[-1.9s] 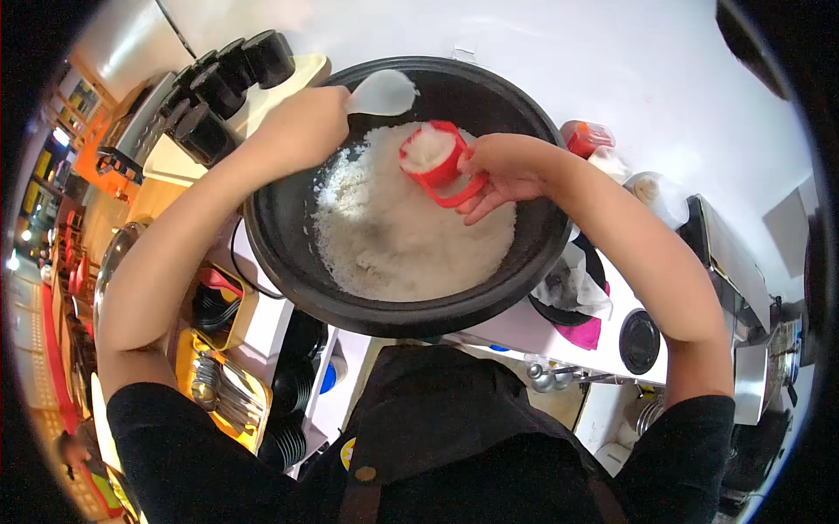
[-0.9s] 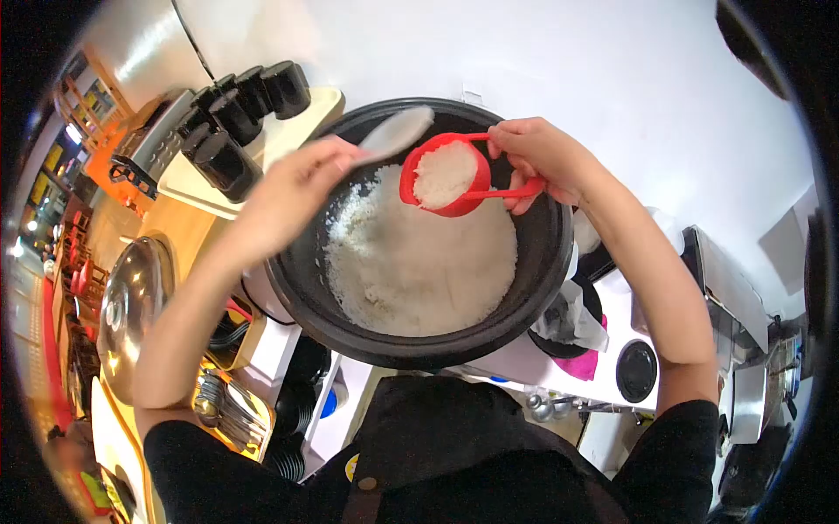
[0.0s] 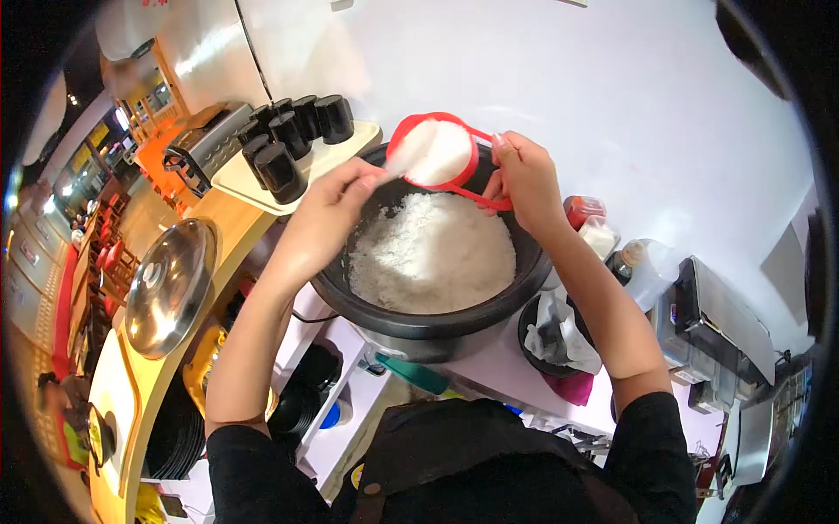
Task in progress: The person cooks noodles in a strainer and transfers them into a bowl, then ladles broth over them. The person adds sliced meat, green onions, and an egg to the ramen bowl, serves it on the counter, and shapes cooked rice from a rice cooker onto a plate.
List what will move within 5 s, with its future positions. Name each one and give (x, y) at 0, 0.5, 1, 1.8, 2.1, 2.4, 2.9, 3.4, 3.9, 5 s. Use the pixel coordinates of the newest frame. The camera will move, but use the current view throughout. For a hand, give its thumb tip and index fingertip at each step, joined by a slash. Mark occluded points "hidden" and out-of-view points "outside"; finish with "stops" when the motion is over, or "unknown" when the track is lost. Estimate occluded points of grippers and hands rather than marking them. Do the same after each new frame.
white rice paddle: (408, 152) (400, 267) hidden hidden hidden hidden hidden hidden hidden hidden
red rice mold with handle: (435, 153) (501, 147) (265, 275) (330, 456) (566, 455) (655, 422) (663, 415) (645, 405) (646, 401) (688, 391)
left hand: (383, 177)/(394, 185) (391, 245)/(393, 235) (218, 409)/(220, 401) (353, 486)/(361, 482) (417, 448)/(423, 440) (435, 456)/(441, 448) (574, 437)/(585, 429) (606, 396)/(612, 384) (603, 401)/(609, 390) (620, 412)/(619, 377)
right hand: (497, 133)/(494, 161) (551, 148)/(539, 160) (229, 273)/(232, 322) (387, 451)/(392, 478) (607, 460)/(594, 481) (658, 423)/(647, 438) (659, 429)/(647, 437) (624, 437)/(629, 442) (626, 437)/(633, 442) (680, 425)/(667, 436)

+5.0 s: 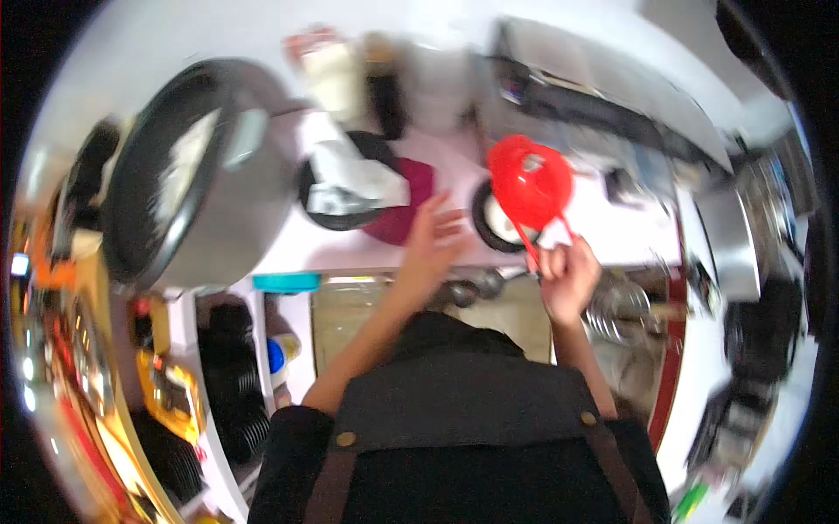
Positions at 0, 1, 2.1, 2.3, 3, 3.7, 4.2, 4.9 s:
red rice mold with handle: (531, 185) (152, 227) stops
small black plate: (505, 216) (509, 213) (152, 471) (120, 461) outside stops
cream serving tray: (137, 472) (137, 472) (137, 472) (137, 472) (142, 493) outside outside outside
left hand: (460, 242)/(443, 196) (137, 222)/(100, 211) (281, 508)/(271, 502) (271, 520)/(261, 517) (271, 519)/(261, 517) (291, 514)/(280, 512) outside outside
right hand: (575, 238)/(559, 259) (549, 218)/(543, 217) (140, 454)/(139, 450) (112, 458)/(110, 453) (120, 458)/(110, 448) (149, 491)/(114, 466) outside/(135, 503) outside/(143, 517)

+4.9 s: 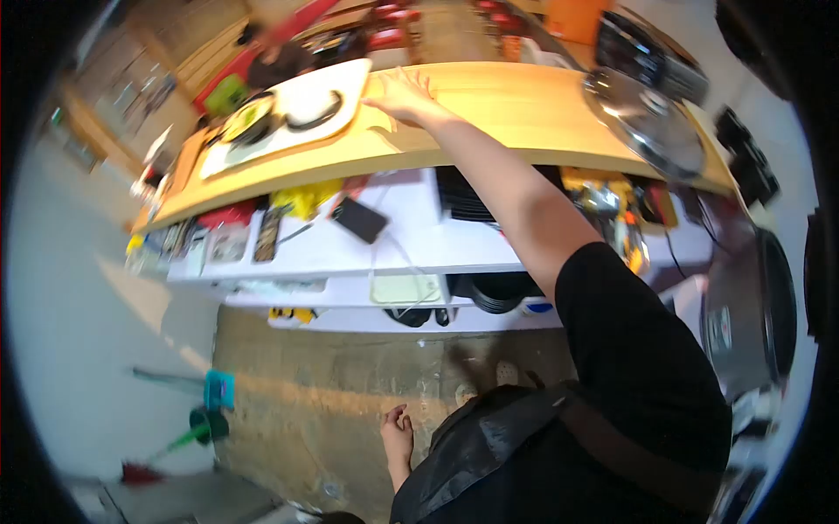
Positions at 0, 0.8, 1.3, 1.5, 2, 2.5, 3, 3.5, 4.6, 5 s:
cream serving tray: (288, 121) (502, 107) (502, 107) (502, 107) (502, 107) hidden hidden hidden hidden hidden
steel rice cooker lid: (644, 121) (663, 133) hidden (805, 337) (798, 331) hidden hidden hidden hidden hidden
left hand: (407, 418)/(405, 407) (517, 389)/(518, 380) (590, 409)/(590, 401) (604, 404)/(605, 397) (602, 386)/(602, 380) (605, 368)/(601, 357) (628, 436)/(627, 425) (574, 516)/(566, 504) (652, 464)/(635, 462) (636, 461)/(623, 469)
right hand: (369, 104)/(389, 70) (653, 100)/(653, 85) unknown

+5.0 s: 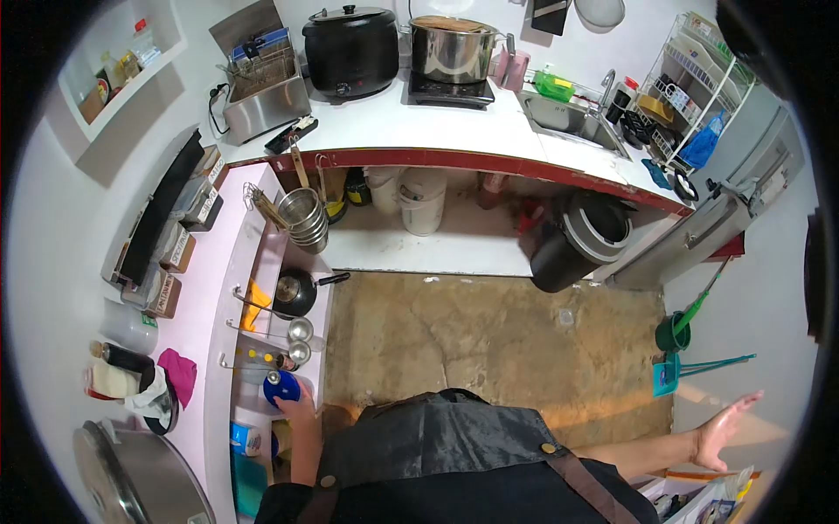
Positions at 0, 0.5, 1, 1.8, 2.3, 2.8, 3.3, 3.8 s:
pink cloth: (178, 375) (178, 375) (178, 375) (178, 345) (198, 251) (204, 251) hidden hidden
left hand: (272, 391)/(286, 381) (278, 369)/(294, 343) (343, 364)/(331, 356) (196, 335)/(190, 329) (218, 247)/(215, 238) (320, 339)/(322, 327) (369, 334)/(372, 330) (537, 344)/(534, 341)
right hand: (733, 461)/(755, 423) (657, 454)/(616, 432) (505, 381)/(531, 353) (479, 403)/(506, 392) (457, 422)/(475, 415) (433, 450)/(440, 447) (456, 433)/(456, 434) (540, 457)/(534, 459)

